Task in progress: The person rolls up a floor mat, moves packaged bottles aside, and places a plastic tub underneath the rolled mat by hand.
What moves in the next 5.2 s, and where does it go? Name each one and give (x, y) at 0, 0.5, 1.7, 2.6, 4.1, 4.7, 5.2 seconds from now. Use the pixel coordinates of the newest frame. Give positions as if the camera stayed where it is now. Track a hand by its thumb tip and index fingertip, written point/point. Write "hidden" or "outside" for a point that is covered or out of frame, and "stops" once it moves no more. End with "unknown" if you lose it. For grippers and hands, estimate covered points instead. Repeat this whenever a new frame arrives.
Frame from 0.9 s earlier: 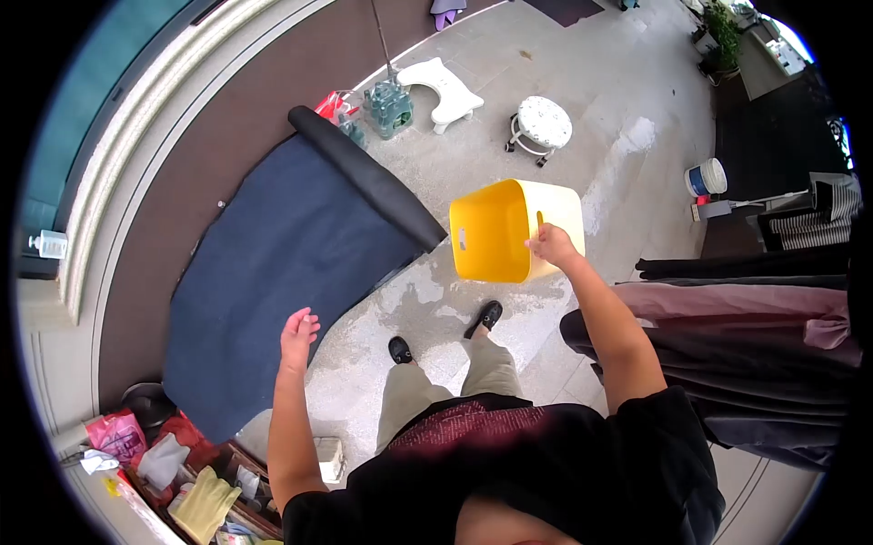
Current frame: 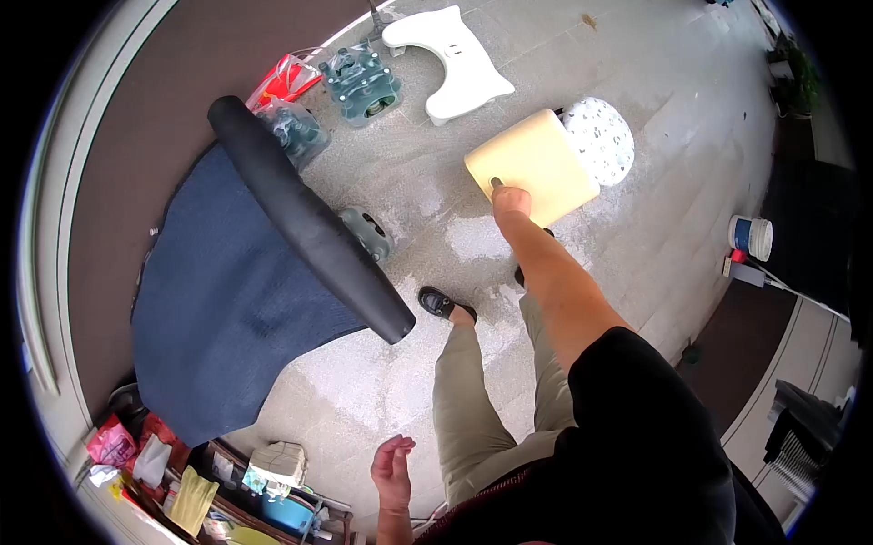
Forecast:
yellow plastic tub: (532, 168) (492, 193) (463, 169) stops
blue floor mat with black backing: (245, 272) (245, 272) (255, 267) (248, 280) (285, 261) (308, 261) (302, 257)
left hand: (388, 435)/(389, 425) (454, 391)/(454, 387) (368, 275)/(328, 277) (370, 273)/(327, 277) (365, 209)/(341, 212) (402, 259)/(378, 271) (413, 284)/(424, 282)
right hand: (499, 199)/(500, 197) (434, 229)/(434, 224) (444, 146)/(441, 131) (494, 132)/(485, 118) (334, 178)/(346, 180) (351, 173)/(363, 169) (360, 165)/(366, 169)

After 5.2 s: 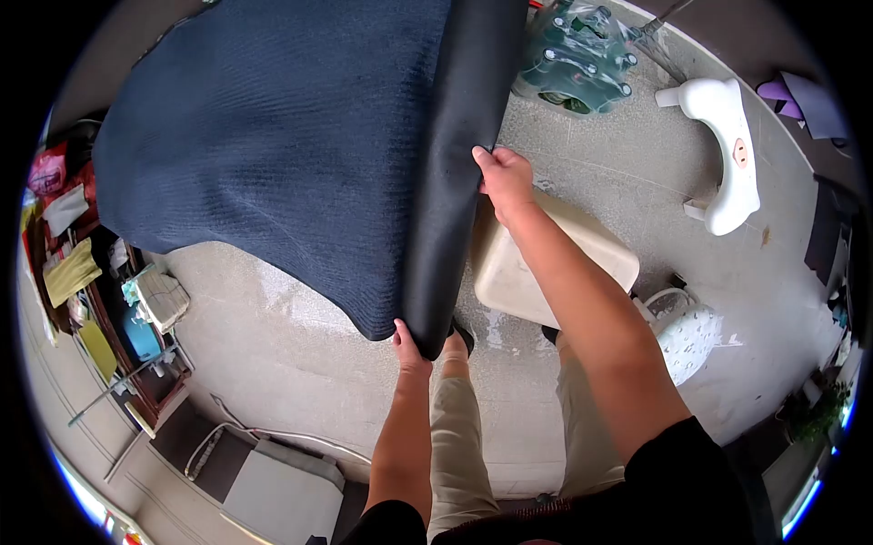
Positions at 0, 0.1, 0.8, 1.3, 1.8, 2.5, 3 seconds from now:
blue floor mat with black backing: (321, 150) (324, 159) (353, 182) (357, 178) (367, 154) (410, 150) (396, 145)
left hand: (394, 320)/(407, 317) (404, 331)/(418, 328) (464, 363)/(450, 358) (490, 349)/(462, 350) (494, 348)/(467, 350) (507, 355)/(483, 364) (446, 347)/(466, 340)
right hand: (475, 151)/(477, 164) (479, 146)/(489, 168) (524, 138)/(522, 155) (516, 93)/(522, 114) (529, 73)/(526, 86) (585, 105)/(563, 113) (498, 178)/(512, 148)

